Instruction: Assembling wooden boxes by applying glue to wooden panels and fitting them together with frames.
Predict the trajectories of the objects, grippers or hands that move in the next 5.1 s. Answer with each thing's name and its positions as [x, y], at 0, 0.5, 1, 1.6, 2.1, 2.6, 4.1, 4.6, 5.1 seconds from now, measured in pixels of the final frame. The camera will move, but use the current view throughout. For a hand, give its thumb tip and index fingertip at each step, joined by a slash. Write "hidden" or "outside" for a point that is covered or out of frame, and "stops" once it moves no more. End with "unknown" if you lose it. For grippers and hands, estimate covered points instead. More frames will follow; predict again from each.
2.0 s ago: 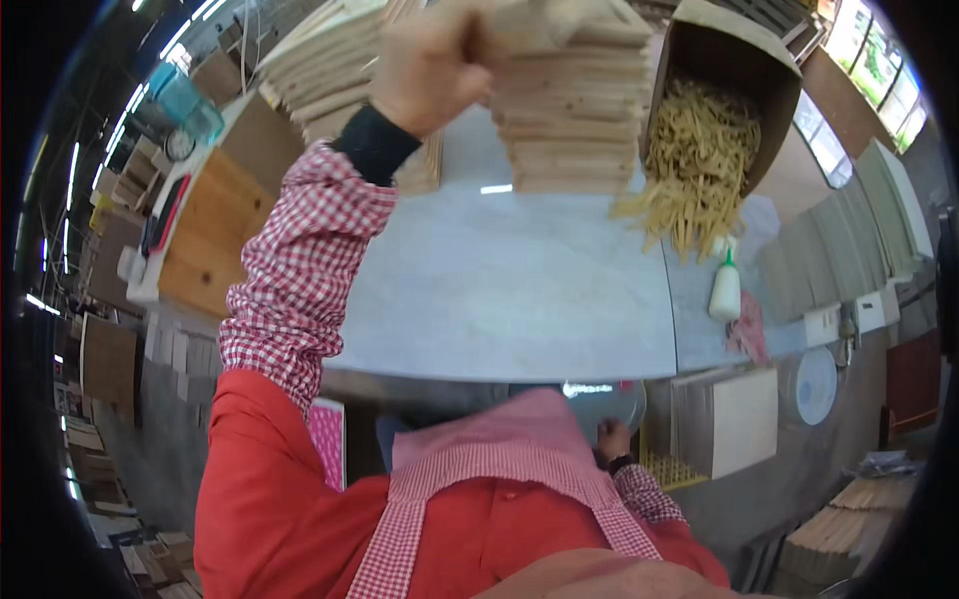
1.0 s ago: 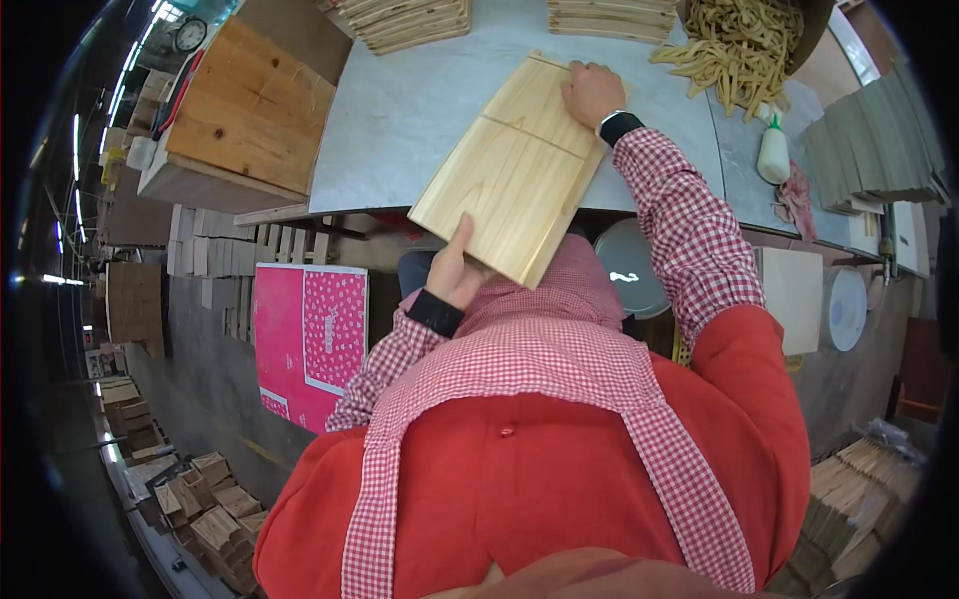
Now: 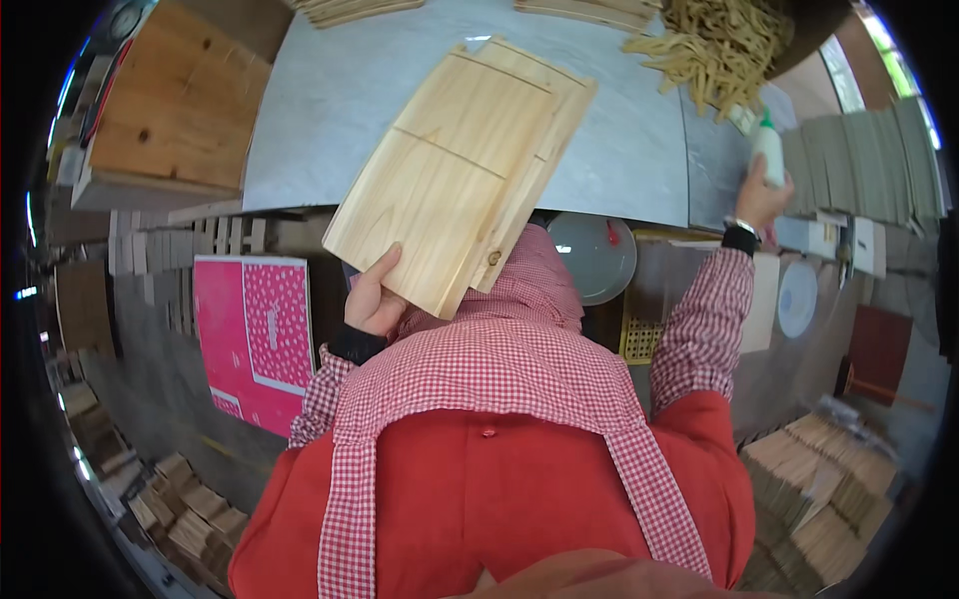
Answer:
plain grooved wooden panel: [442, 177] [446, 176] [444, 177] [440, 178] [439, 183] hidden [439, 171] [432, 140] [415, 121]
white glue bottle with green nozzle: [769, 153] [592, 68] [585, 57] [565, 60] [575, 70] [490, 119] [638, 103] [606, 146] [555, 203]
right hand: [759, 155]/[782, 173] [594, 63]/[620, 59] [577, 55]/[606, 37] [563, 52]/[591, 45] [564, 68]/[593, 48] [475, 119]/[511, 93] [654, 99]/[662, 108] [623, 143]/[631, 137] [560, 209]/[577, 181]

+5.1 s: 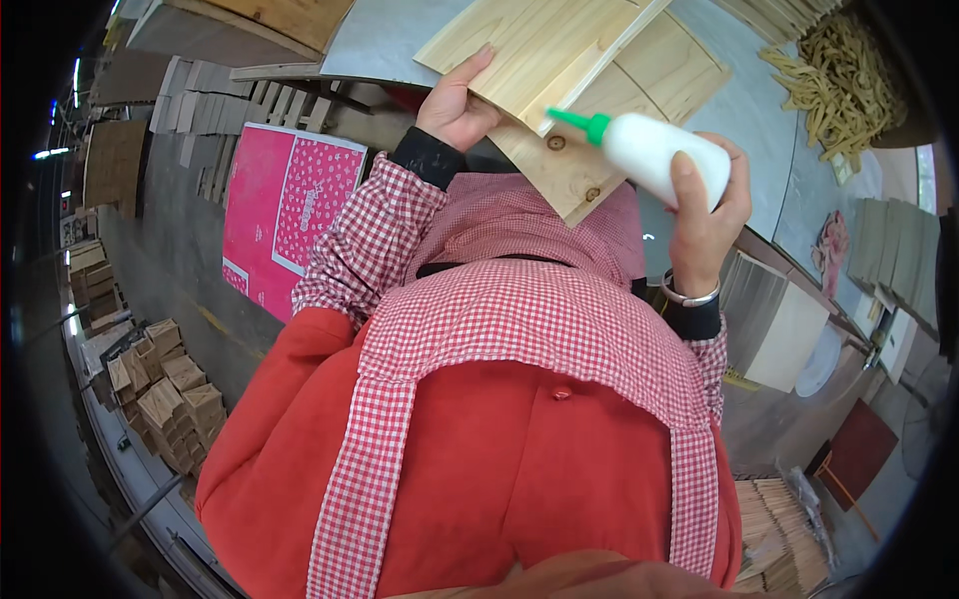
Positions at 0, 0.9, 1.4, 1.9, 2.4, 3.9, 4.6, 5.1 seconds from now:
plain grooved wooden panel: [547, 33] [552, 23] [552, 17] outside hidden hidden hidden hidden
grooved wooden panel with two knots: [626, 97] [626, 97] [626, 97] [626, 97] [626, 97] [616, 98] [610, 89] [602, 45]
white glue bottle with green nozzle: [662, 157] [717, 141] [813, 85] [837, 195] [811, 194] [771, 168] [780, 133] [715, 171]
left hand: [489, 51]/[502, 46] [453, 71]/[472, 62] [437, 74]/[459, 64] outside unknown
right hand: [685, 153]/[701, 137] [733, 145]/[743, 136] [835, 98]/[840, 107] [859, 231]/[850, 204] [836, 223]/[826, 206] [790, 172]/[792, 172] [799, 132]/[799, 141] [735, 166]/[745, 161]

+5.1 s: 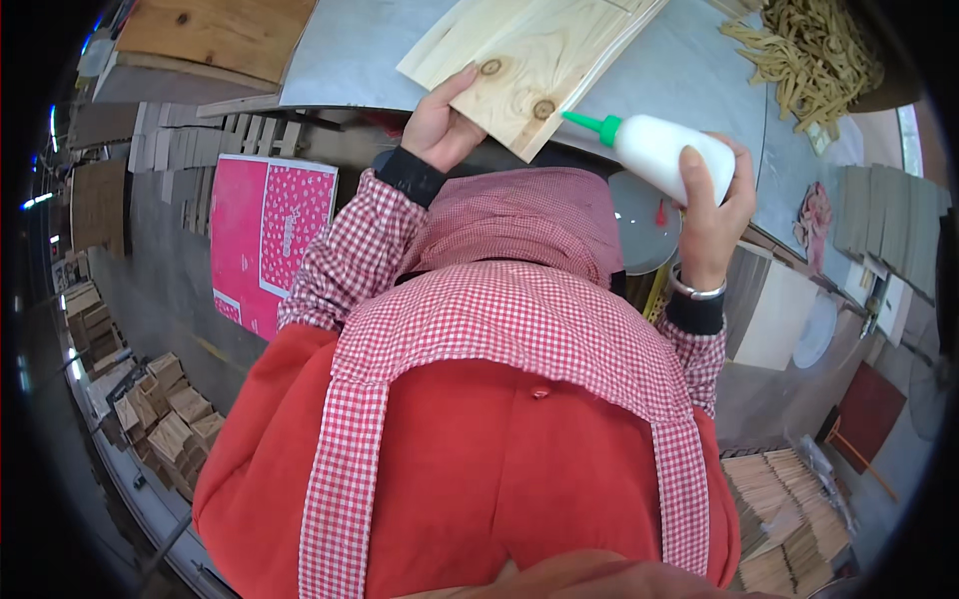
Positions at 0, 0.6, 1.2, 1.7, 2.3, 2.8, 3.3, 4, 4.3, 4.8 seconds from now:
grooved wooden panel with two knots: [542, 42] [514, 22] [395, 42] [376, 36] stops
grooved wooden panel with many small knots: hidden hidden hidden hidden hidden outside [561, 95] [540, 102] stops
white glue bottle with green nozzle: [670, 157] [622, 153] [706, 107] [727, 124] [753, 120] [781, 155] [723, 59] [680, 16] [656, 4] [728, 64]
left hand: [471, 70]/[490, 54] [460, 54]/[473, 41] [339, 117]/[353, 136] unknown
right hand: [690, 150]/[702, 142] [641, 156]/[661, 137] [742, 121]/[729, 110] [761, 137]/[745, 128] [787, 137]/[764, 130] [816, 185]/[785, 162] [755, 70]/[752, 66] [688, 4]/[708, 14] outside [727, 57]/[756, 51]

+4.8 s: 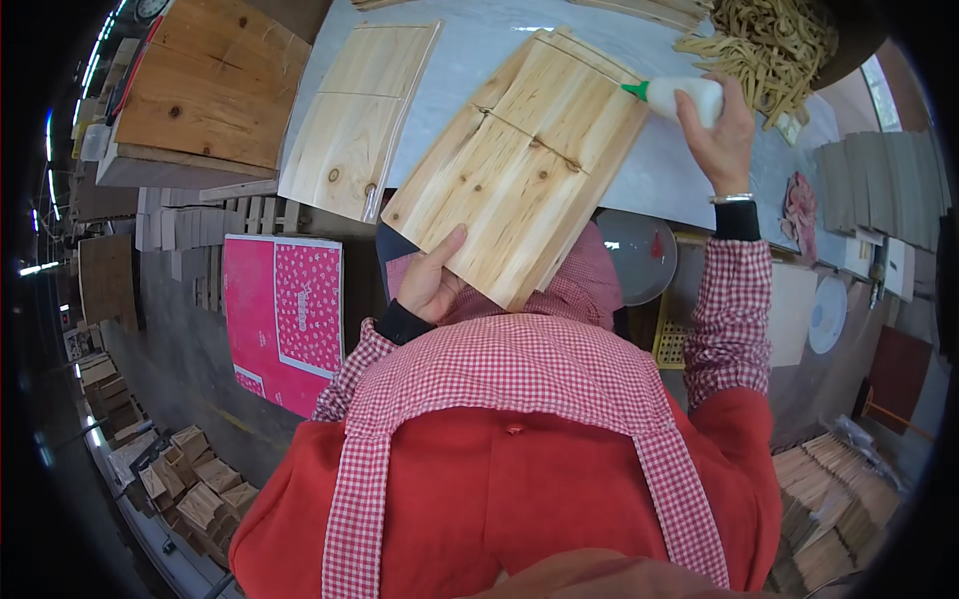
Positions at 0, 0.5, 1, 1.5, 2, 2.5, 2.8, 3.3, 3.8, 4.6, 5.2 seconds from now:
grooved wooden panel with many small knots: [512, 168] [511, 173] [514, 171] [513, 160] [508, 142] [502, 123] [485, 106] [456, 83] outside hidden hidden
grooved wooden panel with one large knot: [581, 213] [581, 213] [581, 213] [581, 213] [581, 213] [581, 213] [581, 213] [581, 213] [581, 213] [581, 213] [533, 158]
white glue bottle with green nozzle: [682, 100] [553, 113] [640, 179] [725, 161] [706, 104] [679, 160] [625, 224] [605, 207] [690, 190] [634, 68] [692, 107]
left hand: [462, 231]/[467, 219] [463, 229]/[470, 214] [460, 227]/[466, 213] [437, 224]/[452, 203] unknown
right hand: [680, 94]/[707, 80] [549, 109]/[584, 91] [643, 175]/[668, 150] [749, 164]/[744, 163] [722, 95]/[725, 106] [704, 146]/[708, 140] [646, 208]/[661, 186] [631, 202]/[645, 172] [731, 197]/[721, 176] [632, 61]/[661, 60] [690, 102]/[717, 88]

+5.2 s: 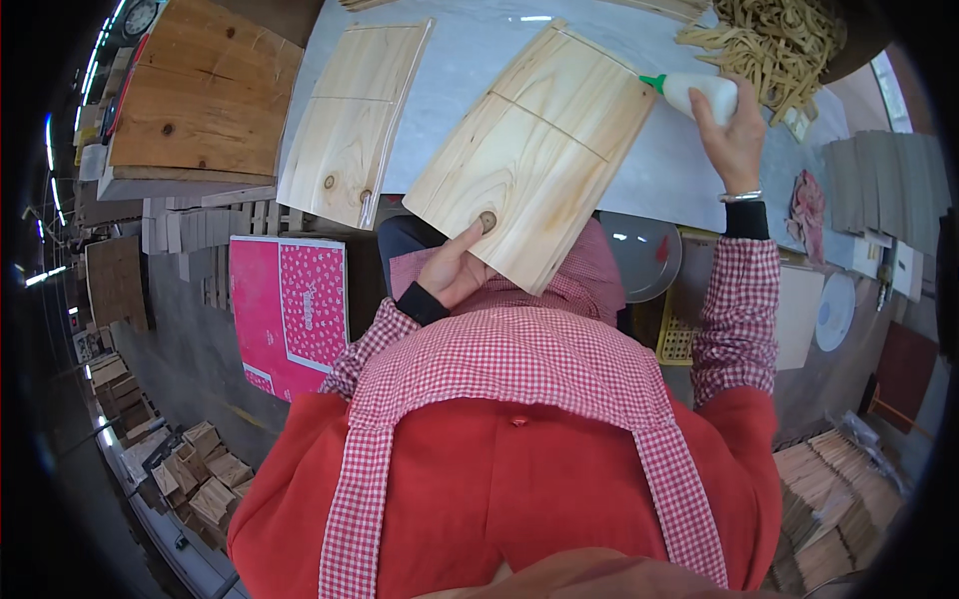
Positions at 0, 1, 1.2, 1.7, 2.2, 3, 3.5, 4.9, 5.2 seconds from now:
plain grooved wooden panel: hidden hidden hidden hidden hidden hidden hidden outside [631, 141]
grooved wooden panel with one large knot: [532, 154] [527, 161] [536, 162] [544, 152] [537, 143] [503, 111] [517, 72] [417, 141] [333, 186]
white glue bottle with green nozzle: [697, 97] [659, 170] [691, 193] [730, 112] [708, 144] [645, 231] [783, 194] [800, 180] [800, 180]
left hand: [481, 222]/[500, 211] [487, 216]/[506, 201] [481, 211]/[501, 197] [464, 212]/[482, 198] [459, 199]/[479, 182] [455, 139]/[476, 118] [438, 154]/[459, 133] [388, 241]/[399, 208] [339, 272]/[344, 226]
right hand: [694, 93]/[722, 77] [660, 168]/[685, 148] [696, 189]/[717, 174] [745, 109]/[747, 118] [725, 138]/[730, 139] [661, 229]/[679, 204] [790, 201]/[794, 213] outside [664, 257]/[634, 208]

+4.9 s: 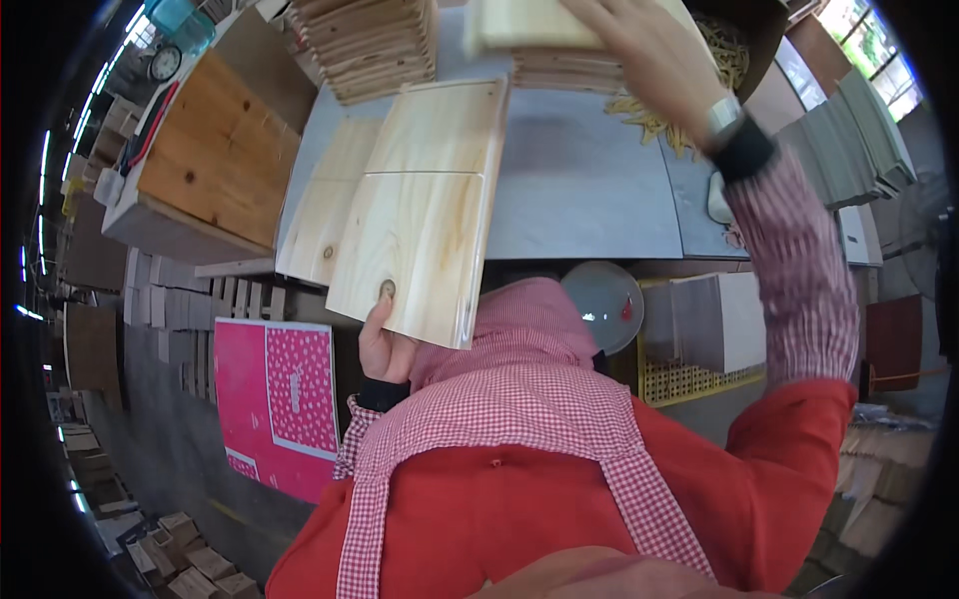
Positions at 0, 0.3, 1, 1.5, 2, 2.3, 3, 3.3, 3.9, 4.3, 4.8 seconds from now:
plain grooved wooden panel: [569, 21] [582, 202] [561, 209] [549, 213] [541, 215] stops
grooved wooden panel with one large knot: [420, 207] [359, 225] [418, 179] [463, 179] [443, 177] [448, 173] [451, 167] [444, 174] stops
thin grey board: hidden hidden hidden hidden [898, 150] [898, 150] [884, 123] [896, 115] [836, 24] [877, 121] hidden
left hand: [387, 299]/[395, 273] [344, 322]/[347, 286] [430, 250]/[416, 226] [468, 269]/[461, 250] [434, 266]/[424, 249] [441, 265]/[427, 246] [449, 259]/[438, 239] [443, 264]/[433, 246] [451, 265]/[441, 246] stops
right hand: [607, 31]/outside [619, 286]/[588, 247] unknown

